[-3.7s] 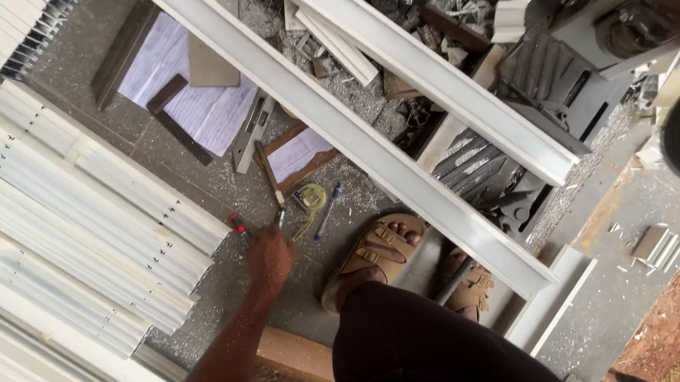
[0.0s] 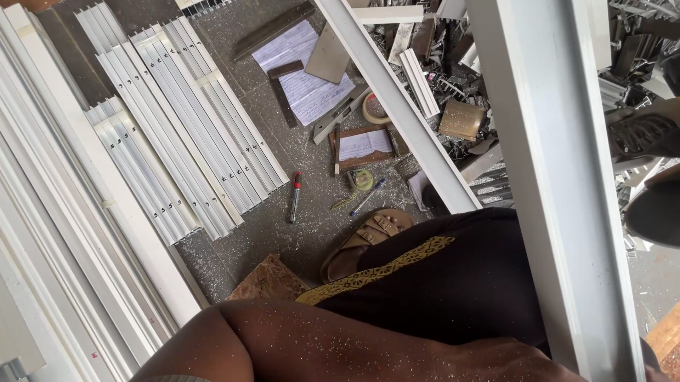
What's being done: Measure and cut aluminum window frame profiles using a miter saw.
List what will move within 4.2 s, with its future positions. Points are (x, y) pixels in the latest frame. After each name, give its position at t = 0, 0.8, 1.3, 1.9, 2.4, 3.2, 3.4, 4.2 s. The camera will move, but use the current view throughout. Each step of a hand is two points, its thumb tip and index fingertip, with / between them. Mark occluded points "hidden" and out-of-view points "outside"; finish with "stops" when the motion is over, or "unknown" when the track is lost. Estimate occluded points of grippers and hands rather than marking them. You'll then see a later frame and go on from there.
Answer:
short white aluminum profile: hidden (538, 146) (550, 146) (494, 204) (493, 200) (495, 204) (493, 207) (503, 222)

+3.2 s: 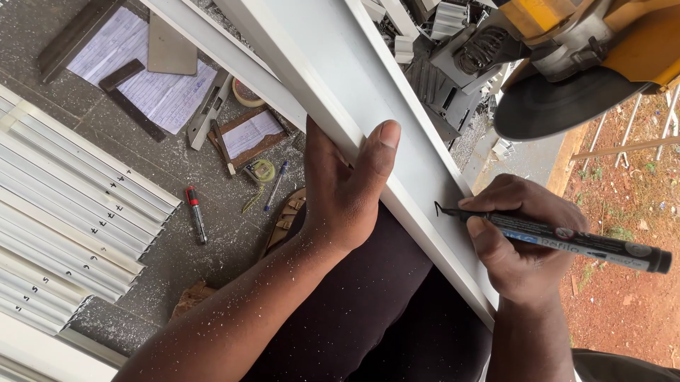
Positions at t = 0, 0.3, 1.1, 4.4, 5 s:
short white aluminum profile: (367, 117) (367, 120) (381, 131) outside hidden
black marker: (558, 239) (554, 247) (567, 277) outside outside
right hand: (470, 215)/(474, 209) (472, 224)/(477, 218) (483, 250)/(490, 242) outside (539, 374)/(524, 362)

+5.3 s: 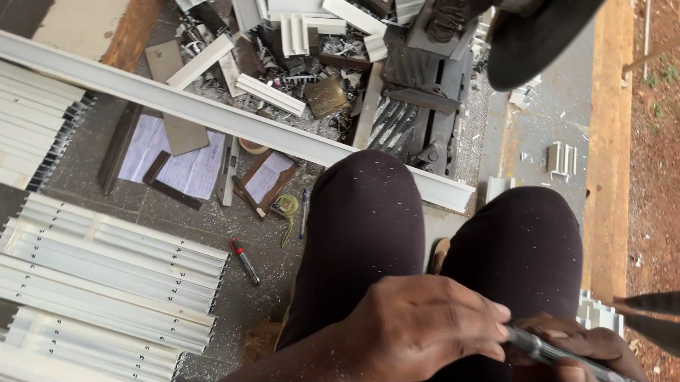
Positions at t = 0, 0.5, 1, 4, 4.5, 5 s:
black marker: (558, 357) (303, 169) (306, 215) (298, 185) stops
blue ballpoint pen: (304, 212) (304, 212) (304, 212) (304, 212) (343, 201) (389, 188)
left hand: (496, 348)/(492, 324) (305, 195)/(294, 177) (293, 212)/(291, 206) (334, 225)/(321, 212) (324, 213)/(322, 218) (382, 183)/(375, 182)
right hand: (553, 345)/(544, 340) (614, 282)/(570, 261) (508, 257)/(510, 236) (502, 167)/(510, 160) (419, 193)/(411, 186) (390, 187)/(381, 178)

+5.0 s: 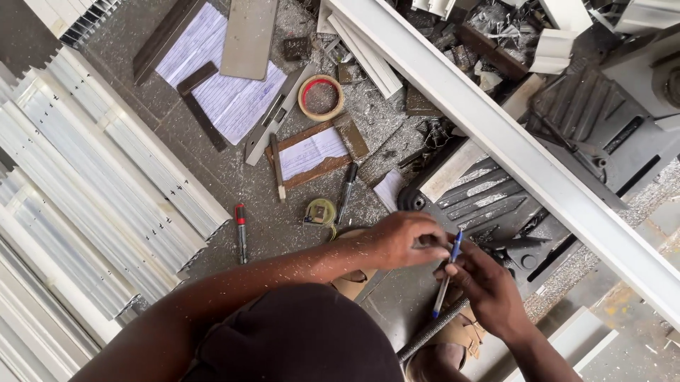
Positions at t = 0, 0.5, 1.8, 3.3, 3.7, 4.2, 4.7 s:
long white aluminum profile: (515, 149) (515, 149) (515, 149) outside (614, 230) (592, 209) (607, 212)
blue ballpoint pen: (447, 274) (478, 296) outside (645, 353) (632, 326) outside outside
yellow-green tape measure: (320, 212) (335, 212) (400, 136) (551, 177) (540, 163) (535, 159) (530, 161)
left hand: (443, 259)/(437, 247) (338, 233)/(339, 205) (422, 142)/(402, 142) (539, 186)/(530, 177) (533, 176)/(522, 170) (531, 176)/(527, 172) (526, 177)/(523, 172)
right hand: (449, 273)/(447, 247) (455, 300)/(448, 294) outside (612, 341)/(631, 330) (610, 323)/(614, 305) (669, 377)/(672, 359) outside

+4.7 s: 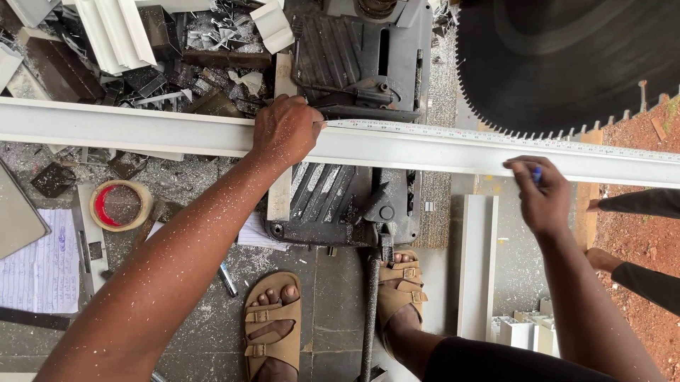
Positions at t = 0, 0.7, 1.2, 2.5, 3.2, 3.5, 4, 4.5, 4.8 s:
blue ballpoint pen: (537, 174) (505, 182) (452, 148) (441, 140) (430, 147) stops
left hand: (321, 126)/(318, 123) (314, 131)/(314, 130) (313, 134)/(312, 132) (308, 136)/(309, 138) (310, 138)/(307, 136) stops
right hand: (511, 170)/(505, 173) (488, 180)/(498, 175) (448, 145)/(434, 139) (421, 127)/(399, 140) (400, 144)/(398, 143) stops

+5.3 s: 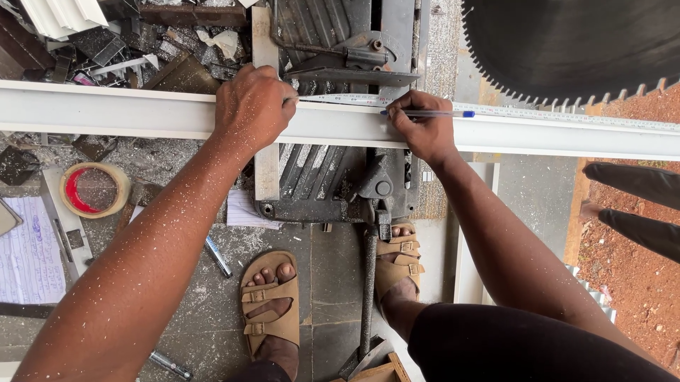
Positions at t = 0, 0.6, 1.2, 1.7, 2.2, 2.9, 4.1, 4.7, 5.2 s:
long white aluminum profile: (340, 123) (340, 123) (340, 123) (340, 123) (340, 123) (340, 123) (331, 118) (366, 128) (370, 131)
blue ballpoint pen: (428, 112) (458, 171) (449, 204) (456, 202) (478, 183) (378, 242) (253, 277) stops
yellow-green tape measure: (269, 101) (269, 100) (263, 101) (332, 208) (322, 294) (260, 339) hidden hidden hidden
yellow miter saw head with blade: (571, 42) (571, 42) (571, 42) (571, 42) (571, 42) (571, 42) (571, 42) (564, 98) (557, 156)
left hand: (292, 103)/(290, 102) (292, 103)/(289, 103) (285, 105)/(285, 104) (380, 183)/(361, 193) (364, 273)/(353, 273) (304, 309)/(290, 324) (338, 136)/(307, 67) (345, 142)/(317, 80) (337, 147)/(306, 92)
right hand: (393, 110)/(392, 113) (435, 149)/(418, 145) (428, 184)/(410, 186) (425, 181)/(413, 182) (465, 158)/(448, 162) (342, 242)/(339, 224) unknown

